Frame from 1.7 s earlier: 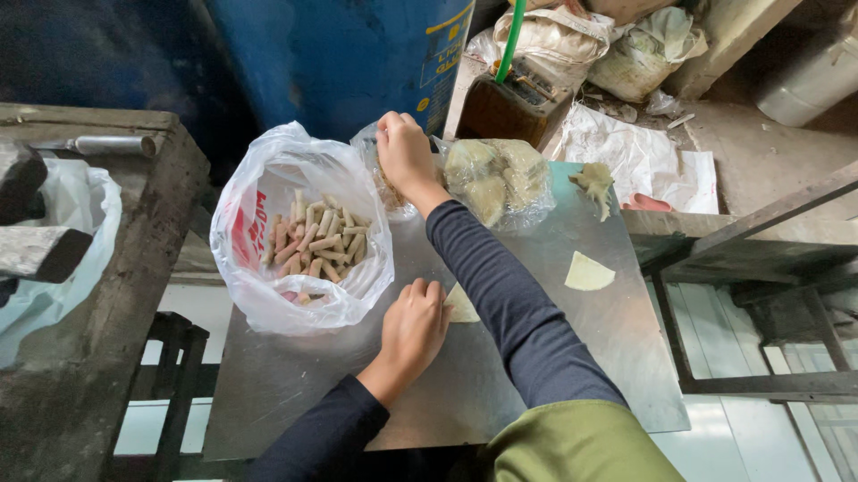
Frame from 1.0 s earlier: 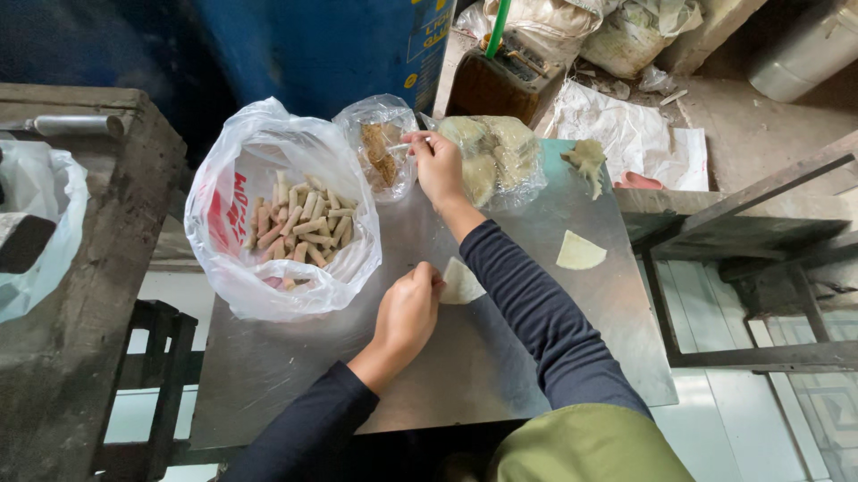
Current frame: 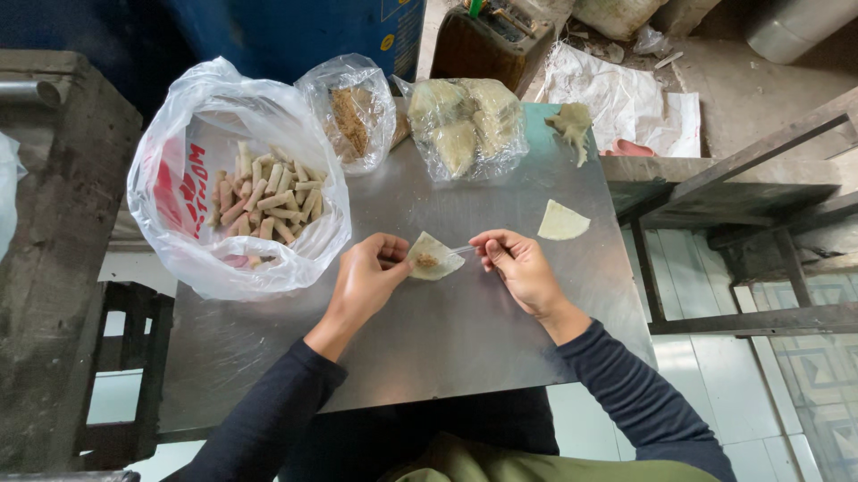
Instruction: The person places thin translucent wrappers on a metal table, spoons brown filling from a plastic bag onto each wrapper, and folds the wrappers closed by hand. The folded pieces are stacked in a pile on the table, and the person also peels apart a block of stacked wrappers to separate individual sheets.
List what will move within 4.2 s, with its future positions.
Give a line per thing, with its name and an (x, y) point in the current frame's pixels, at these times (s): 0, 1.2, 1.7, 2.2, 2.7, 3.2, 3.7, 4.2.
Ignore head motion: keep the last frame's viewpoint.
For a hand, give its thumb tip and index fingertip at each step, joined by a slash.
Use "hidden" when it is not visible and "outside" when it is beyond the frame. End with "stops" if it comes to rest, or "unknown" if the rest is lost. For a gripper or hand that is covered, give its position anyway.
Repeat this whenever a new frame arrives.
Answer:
small clear plastic spoon: (456, 250) (422, 136) hidden hidden hidden hidden hidden hidden
left hand: (408, 261)/(404, 246) (430, 280)/(403, 234) (417, 266)/(396, 230) (416, 274)/(417, 251) (422, 269)/(413, 256) (423, 275)/(421, 266) (420, 260)/(415, 252) (419, 255)/(410, 251)
right hand: (488, 243)/(474, 243) (463, 146)/(452, 137) (455, 232)/(459, 211) (461, 264)/(467, 260) (443, 278)/(435, 262) (439, 285)/(432, 267) (431, 259)/(434, 247) (432, 253)/(440, 246)

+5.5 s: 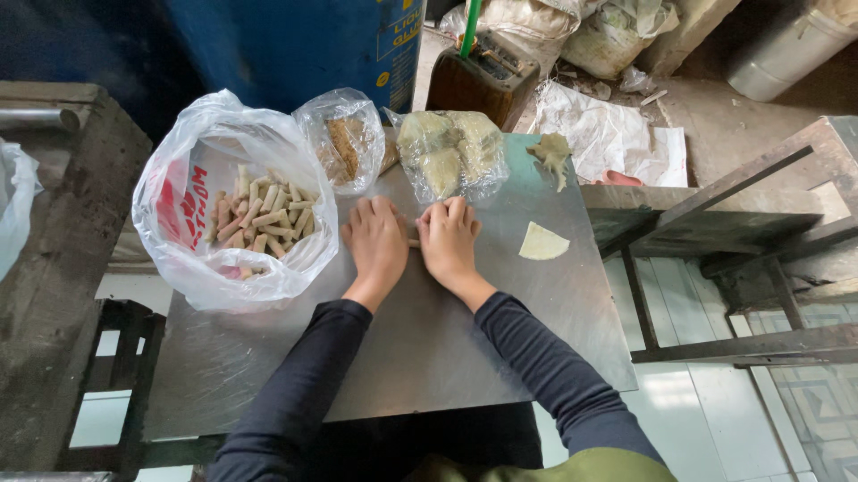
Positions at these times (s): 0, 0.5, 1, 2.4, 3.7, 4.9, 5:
thin translucent wrapper: (413, 242) (431, 222) hidden hidden hidden hidden hidden
thin translucent wrapper: (542, 242) (536, 241) (413, 265) (429, 281) (422, 274) stops
small clear plastic spoon: hidden hidden hidden hidden (412, 181) (466, 279) (466, 264)
left hand: (403, 215)/(393, 211) (419, 224)/(413, 222) (354, 235)/(350, 224) (414, 284)/(403, 283) (395, 274)/(390, 256) (397, 273)/(390, 258) (395, 266)/(392, 258)
right hand: (419, 222)/(427, 219) (534, 254)/(540, 246) (432, 254)/(430, 249) (344, 108)/(344, 108) (460, 186)/(453, 179) (501, 284)/(492, 278) (507, 274)/(499, 264)

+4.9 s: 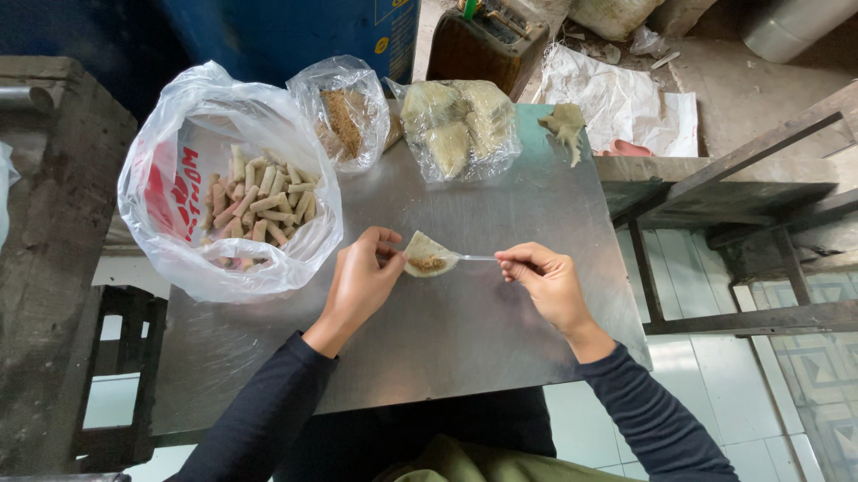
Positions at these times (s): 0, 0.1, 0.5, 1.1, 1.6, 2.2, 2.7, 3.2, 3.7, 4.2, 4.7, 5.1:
thin translucent wrapper: (429, 256) (428, 257) (433, 256) (433, 257) (425, 252) (428, 253) (426, 253) (422, 246) (421, 241) (420, 240) (420, 232) (411, 214)
small clear plastic spoon: (472, 258) (472, 243) (360, 107) hidden hidden hidden hidden hidden hidden hidden hidden hidden
left hand: (401, 254)/(394, 238) (399, 247)/(395, 238) (410, 258)/(408, 239) (420, 261)/(414, 255) (423, 268)/(416, 264) (419, 275)/(420, 265) (418, 274)/(421, 266) (416, 253)/(412, 252) (416, 253)/(409, 256) (414, 247)/(408, 249) (406, 235)/(408, 237) (394, 191)/(385, 180)
right hand: (509, 263)/(499, 257) (515, 253)/(506, 243) (382, 139)/(376, 107) (453, 262)/(463, 257) (440, 268)/(437, 251) (443, 268)/(439, 252) (441, 278)/(428, 258) (432, 250)/(429, 248) (430, 255)/(435, 249) (429, 248)/(433, 242) (427, 234)/(430, 229) (410, 187)/(425, 178)

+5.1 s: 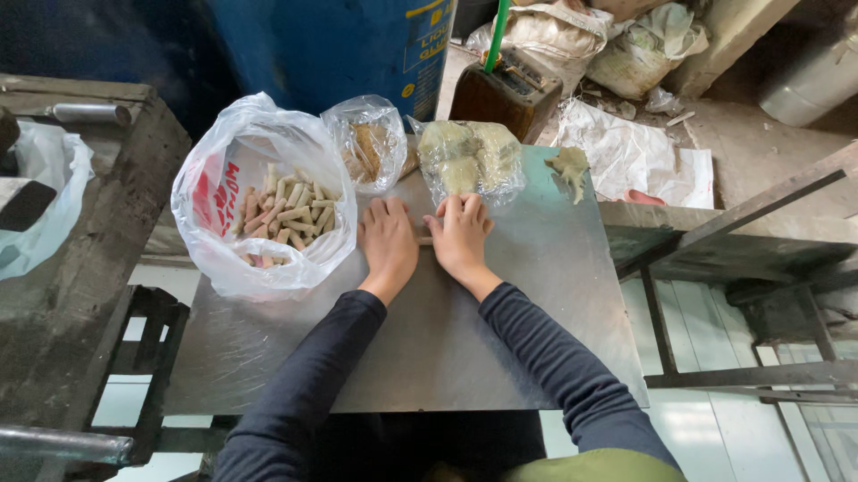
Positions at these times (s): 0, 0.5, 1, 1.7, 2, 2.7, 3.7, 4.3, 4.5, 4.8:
thin translucent wrapper: (425, 241) (393, 185) hidden hidden hidden hidden hidden hidden hidden hidden
clear plastic bag of wrappers: (469, 161) (469, 161) (466, 161) (473, 159) (476, 154) (469, 165) (490, 181) (472, 138) (465, 140) (463, 145)
left hand: (411, 218)/(403, 207) (381, 193)/(378, 196) (450, 215)/(422, 189) (466, 223)/(472, 198) (454, 183)/(453, 176) (444, 151)/(449, 162) (483, 180)/(486, 165) (492, 181)/(470, 162) (455, 171)/(455, 169) (443, 181)/(444, 178)
right hand: (425, 216)/(440, 208) (513, 161)/(523, 164) (478, 175)/(481, 181) (501, 242)/(489, 237) (491, 201)/(475, 185) (438, 165)/(440, 143) (616, 143)/(603, 155) (499, 152)/(506, 132) (496, 135)/(486, 116) (491, 167)/(483, 157)

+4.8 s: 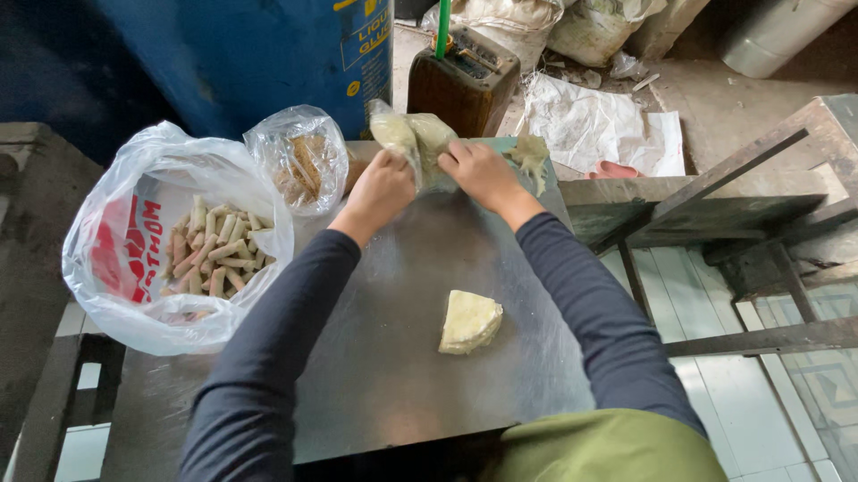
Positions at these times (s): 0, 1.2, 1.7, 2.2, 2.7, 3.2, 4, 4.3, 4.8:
block of stacked wrappers: (469, 321) (439, 226) (445, 245) (448, 251) (442, 251) (446, 254) (436, 245) stops
thin translucent wrapper: hidden hidden hidden hidden hidden (516, 206) (492, 225) (534, 205) (496, 222)
left hand: (402, 183)/(402, 179) (443, 248)/(447, 233) (452, 283)/(458, 254) (456, 289)/(463, 263) (449, 270)/(451, 261) (435, 255)/(445, 257) (426, 250)/(437, 250) stops
right hand: (450, 163)/(439, 154) (455, 251)/(457, 233) (457, 269)/(452, 249) (464, 265)/(458, 256) (452, 265)/(454, 251) (525, 206)/(520, 200) (500, 244)/(486, 232) (548, 199)/(548, 192) (505, 236)/(490, 228)

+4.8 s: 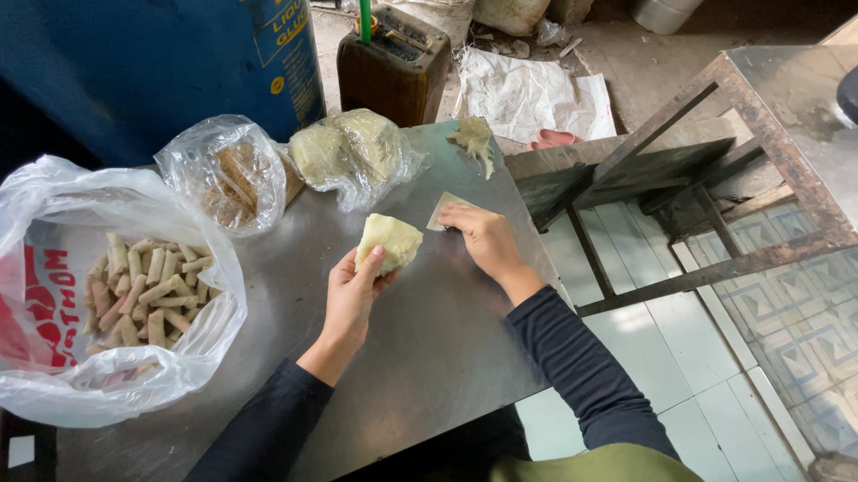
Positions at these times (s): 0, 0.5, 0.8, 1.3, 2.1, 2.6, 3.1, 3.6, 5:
thin translucent wrapper: (449, 212) (444, 203) (480, 189) (468, 192) (448, 210) (441, 214) stops
thin translucent wrapper: hidden hidden hidden hidden hidden hidden hidden (400, 242) (463, 201)
left hand: (377, 248)/(390, 243) (379, 247)/(392, 243) (379, 246)/(392, 242) (379, 247)/(392, 243) (380, 248)/(392, 245) (355, 240)/(400, 239) (396, 256)/(411, 247) (412, 263)/(407, 254) (381, 251)/(391, 240)
right hand: (460, 222)/(444, 217) (445, 207)/(442, 199) (489, 174)/(482, 167) (485, 179)/(478, 169) (446, 226)/(433, 213) (434, 238)/(422, 222) (422, 256)/(415, 250) (418, 252)/(411, 248) (480, 194)/(475, 186)

